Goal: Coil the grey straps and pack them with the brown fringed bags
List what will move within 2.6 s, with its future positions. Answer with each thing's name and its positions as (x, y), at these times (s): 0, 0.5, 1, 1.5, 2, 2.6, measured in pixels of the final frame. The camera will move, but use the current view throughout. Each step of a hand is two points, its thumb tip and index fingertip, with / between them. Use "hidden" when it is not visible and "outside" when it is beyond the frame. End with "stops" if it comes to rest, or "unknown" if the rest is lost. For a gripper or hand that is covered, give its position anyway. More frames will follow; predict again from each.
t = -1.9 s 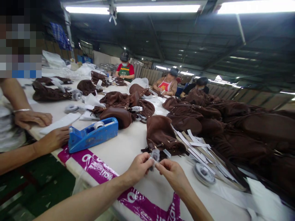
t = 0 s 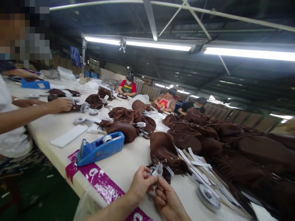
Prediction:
coiled grey strap: (157, 172) (157, 171) (156, 167) (144, 163) hidden hidden
left hand: (158, 177)/(150, 174) (156, 175)/(153, 174) (151, 180)/(155, 176) (145, 165)/(144, 164) (152, 165)/(152, 151) (155, 150)/(158, 149)
right hand: (160, 176)/(161, 182) (159, 174)/(158, 178) (154, 171)/(157, 179) (174, 189)/(169, 184) (193, 182)/(190, 181) (184, 170)/(187, 164)

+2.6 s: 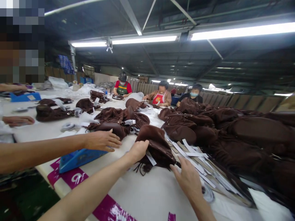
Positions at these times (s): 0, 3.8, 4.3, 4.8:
brown fringed bag: (155, 145) (145, 140) (156, 153) (156, 154)
left hand: (142, 147)/(147, 146) (113, 142)/(115, 138) (138, 172)/(139, 172) (130, 167)/(133, 169)

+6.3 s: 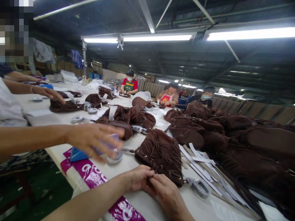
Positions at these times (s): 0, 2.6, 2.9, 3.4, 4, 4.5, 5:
white wrapping sheet: hidden outside (148, 192) (147, 186) (146, 186) (143, 181) (148, 182)
left hand: (157, 169)/(158, 176) (152, 171)/(155, 176) (153, 170)/(154, 171) (152, 177)/(149, 172) (150, 177)/(148, 170) (150, 179)/(150, 171) (142, 174)/(147, 173)
right hand: (156, 182)/(149, 180) outside (154, 200)/(154, 188) (148, 190)/(150, 180) (156, 179)/(150, 178) (152, 178)/(153, 182) (148, 174)/(155, 182)

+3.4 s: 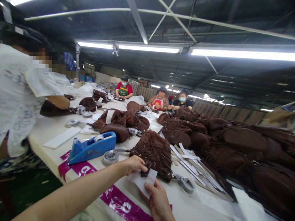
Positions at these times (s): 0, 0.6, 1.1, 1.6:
left hand: (149, 173)/(145, 169) (147, 173)/(144, 168) (147, 174)/(146, 169) (140, 170)/(144, 170)
right hand: (146, 183)/(147, 176) (152, 173)/(146, 174) (148, 174)/(149, 178) (145, 171)/(151, 177)

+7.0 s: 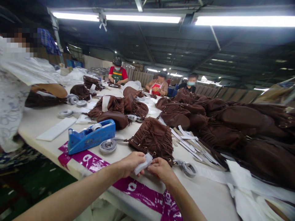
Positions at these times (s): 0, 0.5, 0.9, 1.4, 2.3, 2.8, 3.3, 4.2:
white wrapping sheet: (144, 163) (144, 167) (144, 169) (146, 167) (162, 153) (148, 168) (157, 155) (148, 163)
left hand: (149, 161)/(149, 162) (148, 165)/(151, 165) (148, 163)/(143, 164) (139, 152)/(149, 147) (142, 149)/(144, 150) (136, 146)/(138, 149) unknown
right hand: (148, 169)/(151, 165) (147, 167)/(148, 167) (147, 159)/(147, 163) (175, 168)/(171, 159) (175, 162)/(173, 162) (158, 162)/(152, 157) (161, 161)/(153, 155) (161, 160)/(151, 154)

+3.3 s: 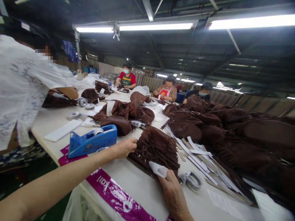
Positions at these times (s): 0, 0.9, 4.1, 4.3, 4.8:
brown fringed bag: (156, 152) (157, 151) (127, 101) stops
coiled grey strap: (102, 150) (102, 150) (131, 113) (130, 114) (126, 114)
white wrapping sheet: (159, 169) (148, 179) hidden hidden hidden
brown fringed bag with buckle strap: (146, 116) (146, 116) (146, 116) (146, 116) (155, 127)

